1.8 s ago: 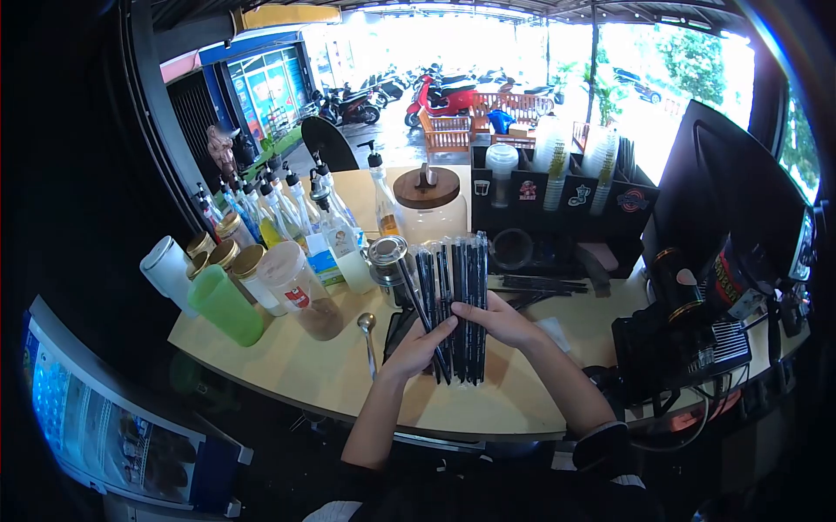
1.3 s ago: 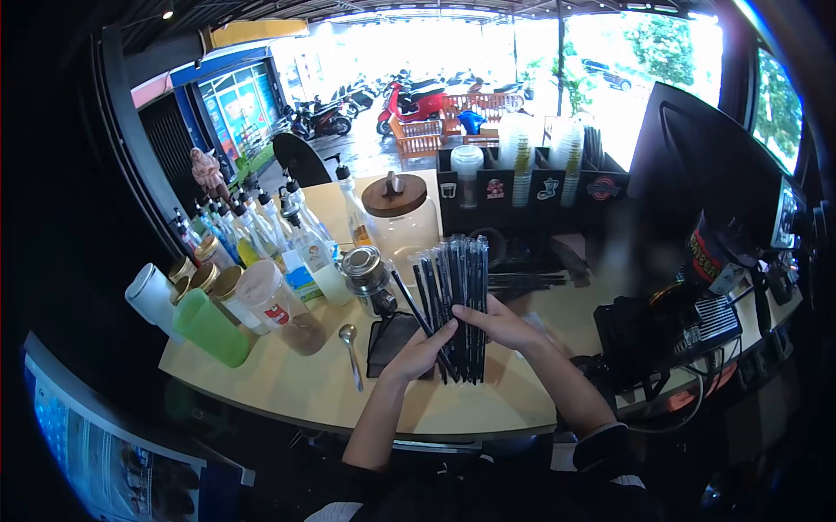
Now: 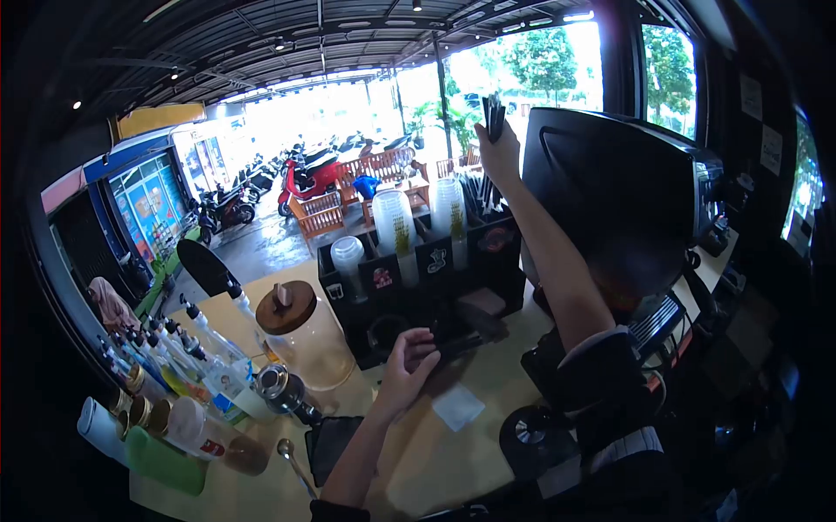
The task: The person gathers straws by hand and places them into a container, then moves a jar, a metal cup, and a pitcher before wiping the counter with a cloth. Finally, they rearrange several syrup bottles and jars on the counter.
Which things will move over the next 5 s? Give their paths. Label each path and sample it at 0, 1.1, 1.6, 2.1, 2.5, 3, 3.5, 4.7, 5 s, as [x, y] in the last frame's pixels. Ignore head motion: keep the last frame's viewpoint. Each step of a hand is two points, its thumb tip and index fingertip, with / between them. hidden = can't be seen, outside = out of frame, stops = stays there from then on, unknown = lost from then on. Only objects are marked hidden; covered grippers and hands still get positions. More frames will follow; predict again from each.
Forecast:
bundle of wrapped black straws: [494, 146] [477, 191] hidden hidden hidden hidden hidden hidden hidden
bundle of wrapped black straws: [453, 347] [453, 347] [453, 347] [453, 347] [453, 347] [432, 357] [426, 360] [358, 358] [376, 392]
left hand: [437, 352]/[426, 328] [439, 348]/[433, 327] [439, 347]/[433, 327] [429, 350]/[422, 331] [418, 345]/[413, 330] [436, 374]/[425, 351] [435, 371]/[422, 352] [383, 359]/[378, 374] [392, 384]/[389, 400]
right hand: [475, 124]/[486, 121] [473, 180]/[481, 174] [461, 163]/[465, 140] [464, 159]/[475, 163] [477, 157]/[490, 150] [419, 305]/[406, 277] [439, 408]/[427, 384] [431, 429]/[430, 416] [429, 429]/[428, 417]

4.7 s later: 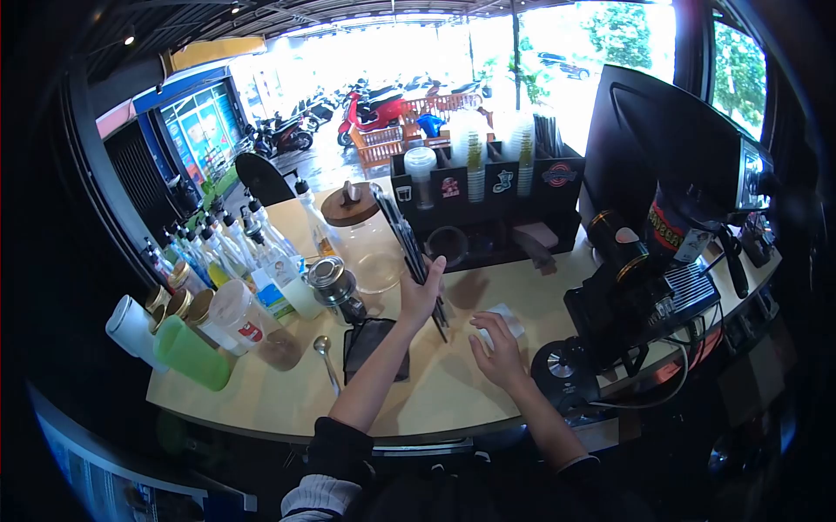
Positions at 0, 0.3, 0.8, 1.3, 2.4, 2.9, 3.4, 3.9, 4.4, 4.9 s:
bundle of wrapped black straws: [414, 261] [420, 299] [423, 288] [468, 303] [467, 288] [455, 289] [459, 293] [463, 290] [456, 285] [454, 284]
left hand: [443, 257]/[435, 271] [444, 287]/[439, 302] [449, 285]/[442, 303] [485, 313]/[476, 310] [485, 306]/[490, 287] [463, 287]/[479, 283] [485, 317]/[491, 299] [485, 315]/[493, 303] [478, 310]/[491, 298] [475, 312]/[494, 296]
right hand: [474, 335]/[475, 321] [471, 336]/[473, 322] [472, 337]/[473, 323] [443, 289]/[452, 281] [465, 315]/[472, 323] [461, 328]/[457, 344] [465, 336]/[458, 358] [465, 338]/[450, 357] [455, 345]/[448, 365] [452, 349]/[452, 369]

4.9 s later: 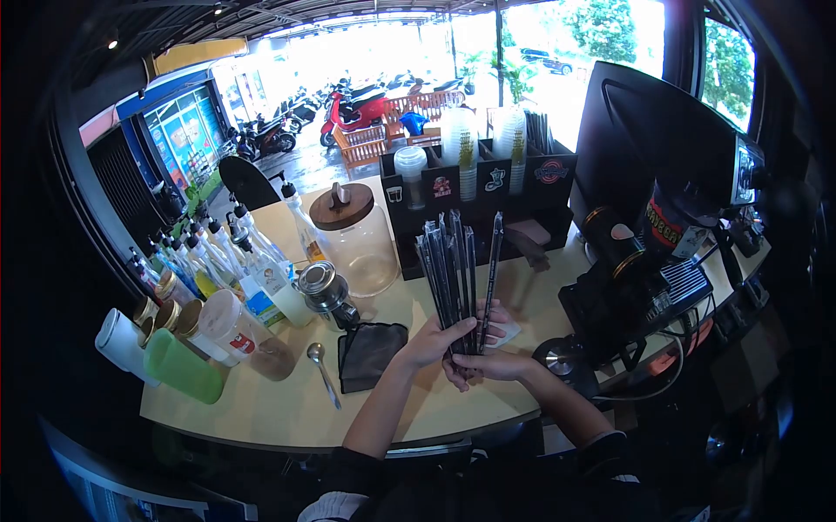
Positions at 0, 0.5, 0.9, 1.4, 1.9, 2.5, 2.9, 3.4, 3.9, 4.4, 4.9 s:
bundle of wrapped black straws: [457, 290] [443, 282] [461, 286] [474, 256] [573, 83] [545, 109] [545, 126] hidden hidden hidden hidden
left hand: [475, 315]/[493, 297] [468, 290]/[471, 295] [470, 301]/[458, 306] [491, 287]/[476, 266] [474, 311]/[463, 298] [480, 307]/[467, 294] stops
right hand: [453, 353]/[453, 373] [453, 341]/[448, 356] [459, 259]/[465, 214] [442, 244]/[448, 249] [564, 39]/[565, 53] [536, 74]/[538, 88] [542, 111]/[547, 118] [527, 121]/[554, 93] [518, 122]/[553, 95] [519, 106]/[545, 72] [518, 109]/[513, 103]

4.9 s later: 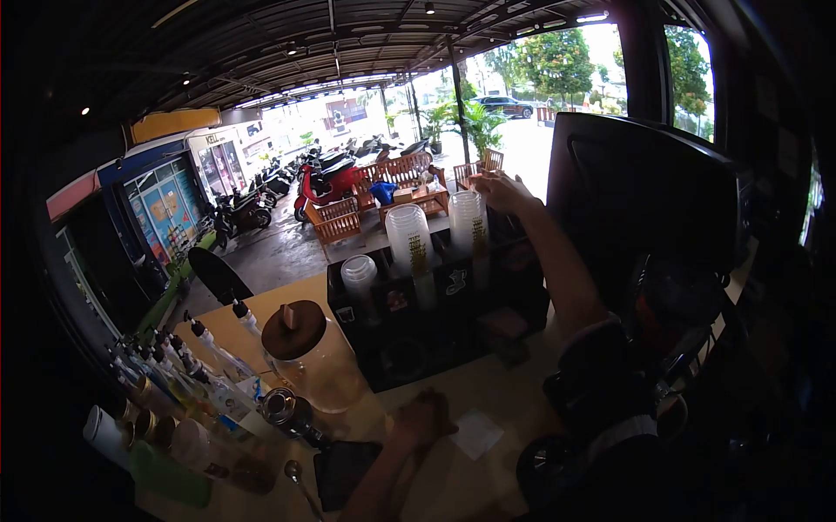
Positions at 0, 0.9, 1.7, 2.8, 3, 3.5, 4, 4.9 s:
dark gray folded cloth: [344, 471] [344, 471] [350, 472] [344, 482] [344, 485] [367, 498] [403, 521] [405, 521]
metal cup with coffee filter: [291, 416] [291, 416] [291, 416] [291, 416] [291, 416] [291, 416] [291, 416] [292, 436]
left hand: [454, 423]/[441, 399] [444, 431]/[431, 404] [328, 511]/[311, 492] [312, 505]/[303, 495] [328, 516]/[314, 504] [349, 518]/[345, 506] outside [240, 492]/[197, 480]
right hand: [476, 186]/[470, 178] [404, 286]/[394, 249] [371, 474]/[376, 444] [353, 513]/[349, 504] [369, 514]/[367, 503] [390, 507]/[390, 504] outside [322, 425]/[325, 433]

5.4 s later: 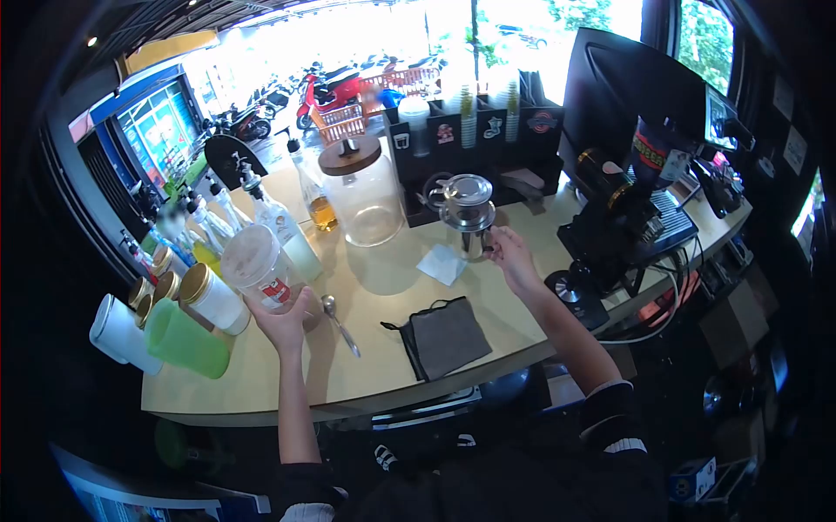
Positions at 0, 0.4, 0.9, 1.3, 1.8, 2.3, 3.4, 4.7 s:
dark gray folded cloth: [444, 338] [444, 338] [444, 338] [444, 338] [444, 338] [444, 338] [444, 338] [346, 350]
metal cup with coffee filter: [470, 217] [520, 218] [538, 200] [531, 195] stops
clear plastic jar of brown powder with red label: [272, 279] [325, 263] [383, 264] [508, 220] [551, 215] stops
white paper napkin: [441, 264] [441, 264] [441, 264] [441, 264] [441, 264] [443, 263] [596, 291] [592, 295]
left hand: [304, 287]/[253, 274] [363, 277]/[311, 252] [424, 291]/[376, 252] [533, 247]/[497, 200] [563, 240]/[523, 195] [445, 280]/[424, 248] [562, 301]/[563, 294] [328, 356]/[305, 326]
right hand: [492, 224]/[492, 237] [534, 226]/[531, 234] [547, 209]/[547, 212] [537, 255]/[564, 227] [546, 278]/[568, 241] [454, 280]/[451, 264] [604, 305]/[602, 296] [342, 341]/[330, 321]

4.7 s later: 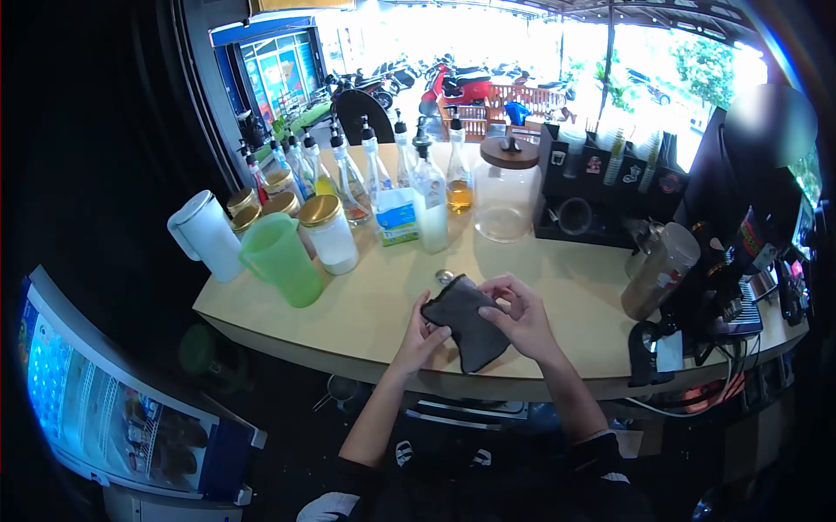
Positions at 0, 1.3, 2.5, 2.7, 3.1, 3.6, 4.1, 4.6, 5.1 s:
dark gray folded cloth: [466, 322] [387, 299] stops
glass pump bottle of pale syrup: [430, 206] [435, 209] [617, 228] stops
green plastic pitcher: [282, 260] [282, 260] [282, 260] [282, 260] [282, 260] [282, 260] [287, 259] [288, 260] [352, 254]
left hand: [446, 323]/[429, 288] [352, 277]/[325, 248] [463, 307]/[464, 293] [462, 307]/[462, 293] [441, 295]/[438, 276] [240, 267]/[228, 257] [244, 241]/[252, 254] [247, 244]/[249, 259] [296, 222]/[299, 240]
right hand: [482, 310]/[480, 288] [422, 220]/[444, 202] [601, 232]/[628, 228] [600, 228]/[630, 225] [550, 246]/[589, 228] [364, 305]/[371, 275] [357, 302]/[363, 277] [358, 302]/[363, 277] [408, 278]/[411, 257]

